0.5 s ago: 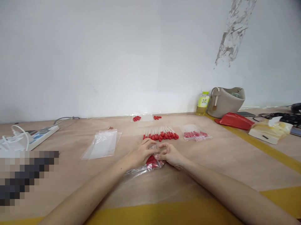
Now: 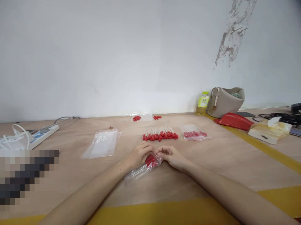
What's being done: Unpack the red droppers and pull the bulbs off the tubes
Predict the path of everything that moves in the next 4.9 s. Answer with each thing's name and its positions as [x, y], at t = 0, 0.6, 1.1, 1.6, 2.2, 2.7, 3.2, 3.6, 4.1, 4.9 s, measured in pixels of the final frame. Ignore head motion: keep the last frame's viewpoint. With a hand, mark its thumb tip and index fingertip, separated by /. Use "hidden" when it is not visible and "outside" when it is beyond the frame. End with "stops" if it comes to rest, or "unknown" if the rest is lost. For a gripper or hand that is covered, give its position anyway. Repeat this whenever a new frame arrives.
clear zip bag: [144, 168] [141, 171] [141, 171] [140, 166] [143, 159] stops
bunch of red-bulb droppers: hidden hidden hidden hidden hidden hidden hidden hidden [151, 159] [158, 155]
left hand: [151, 151]/[154, 155] [154, 156]/[153, 160] [153, 158]/[153, 163] [149, 149]/[153, 148] [141, 168]/[143, 147] [143, 166]/[144, 147] [143, 166]/[146, 149] [143, 166]/[145, 148] [143, 165]/[146, 148] [142, 168]/[145, 151]
right hand: [156, 155]/[156, 155] [159, 157]/[157, 161] [159, 158]/[159, 164] [156, 158]/[151, 159] [156, 164]/[149, 150] [152, 164]/[152, 153] [151, 162]/[151, 156] [150, 163]/[150, 156] [155, 168]/[153, 163] [162, 161]/[160, 155]

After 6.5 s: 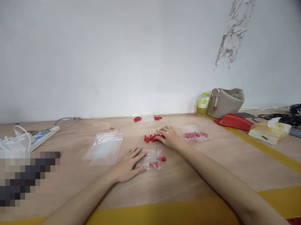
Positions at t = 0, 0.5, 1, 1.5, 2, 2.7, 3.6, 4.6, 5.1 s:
clear zip bag: hidden [149, 161] [148, 160] [148, 161] [146, 158] [144, 157] [108, 143] [103, 146] [103, 146]
clear zip bag: [195, 133] [195, 133] [195, 133] [195, 133] [195, 133] [195, 133] [195, 133] [180, 139] [170, 143]
small bunch of red-bulb droppers: [155, 162] [155, 162] [154, 163] [157, 161] [166, 154] [167, 126] hidden hidden hidden
right hand: [156, 137]/[155, 132] [166, 161]/[165, 156] [156, 166]/[155, 163] [160, 163]/[159, 159] [169, 156]/[169, 152] [163, 124]/[165, 124] [147, 131]/[151, 131] unknown

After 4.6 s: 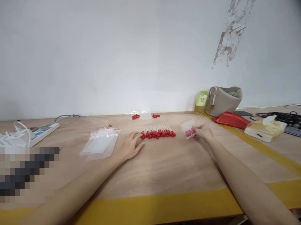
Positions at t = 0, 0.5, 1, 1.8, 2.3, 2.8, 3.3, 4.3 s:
clear zip bag: [173, 136] [163, 139] [153, 156] [144, 163] [142, 162] [141, 163] [141, 167] [143, 155]
left hand: [143, 142]/[143, 135] [147, 132]/[148, 130] [133, 129]/[139, 130] [151, 150]/[158, 149] [149, 148]/[153, 151] [149, 148]/[150, 154] [148, 146]/[152, 150] [143, 164]/[141, 139]

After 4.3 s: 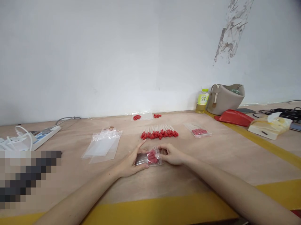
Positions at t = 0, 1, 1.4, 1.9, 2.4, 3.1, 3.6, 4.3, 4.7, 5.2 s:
bunch of red-bulb droppers: [151, 155] [155, 156] [159, 153] [161, 149] [164, 144] [156, 125] [149, 130] hidden hidden hidden
small bunch of red-bulb droppers: hidden [152, 163] [152, 162] [150, 159] [150, 159] [150, 159] [150, 159] [150, 159] [150, 160] [160, 151]
left hand: [147, 166]/[144, 140] [147, 165]/[147, 143] [147, 165]/[147, 143] [147, 164]/[149, 148] [146, 164]/[149, 149] [146, 163]/[149, 151] [146, 164]/[149, 151] [146, 163]/[147, 148] [146, 164]/[148, 149] [145, 173]/[149, 151]
right hand: [156, 157]/[154, 155] [158, 162]/[154, 156] [162, 155]/[159, 152] [163, 154]/[160, 147] [168, 142]/[169, 140] [152, 124]/[154, 124] [146, 130]/[147, 129] [161, 147]/[161, 148] [154, 168]/[152, 160] [162, 156]/[158, 150]

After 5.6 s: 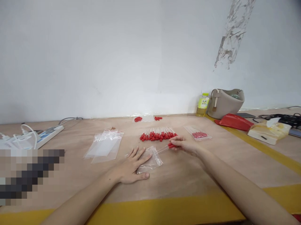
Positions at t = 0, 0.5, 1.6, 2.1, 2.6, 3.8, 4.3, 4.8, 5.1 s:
clear zip bag: [149, 159] [144, 158] [142, 163] [107, 145] [103, 150] stops
clear zip bag: [198, 133] [198, 133] [198, 133] [198, 133] [199, 131] [156, 164] [157, 156] [159, 153] [165, 154]
small bunch of red-bulb droppers: [169, 146] [156, 126] hidden hidden hidden hidden hidden hidden hidden
left hand: [147, 177]/[150, 154] [139, 152]/[137, 150] [141, 155]/[138, 157] [105, 138]/[107, 137] [115, 140]/[113, 137] [145, 154]/[144, 151] [150, 154]/[150, 155] unknown
right hand: [170, 141]/[171, 141] [153, 125]/[151, 124] [156, 153]/[160, 156] [198, 130]/[202, 129] [199, 130]/[204, 133] [148, 158]/[150, 151] [161, 160]/[154, 153] [152, 158]/[159, 157] [148, 161]/[158, 162]

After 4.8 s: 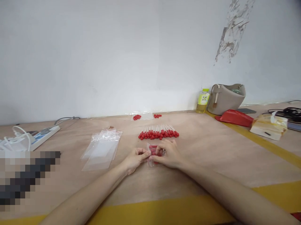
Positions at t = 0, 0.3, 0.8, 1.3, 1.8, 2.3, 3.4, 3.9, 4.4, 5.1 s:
clear zip bag: [158, 154] [165, 154] [165, 155] [166, 155] [160, 154] [157, 154] [159, 154] [160, 153] [157, 153] [157, 153]
bunch of red-bulb droppers: hidden hidden hidden hidden hidden hidden [151, 152] [150, 151] [141, 148] [139, 155]
right hand: [151, 158]/[159, 156] [148, 161]/[158, 162] [153, 157]/[157, 162] [156, 154]/[157, 160] [160, 150]/[162, 155] [165, 156]/[167, 150] [162, 152]/[166, 149] [165, 154]/[166, 150] stops

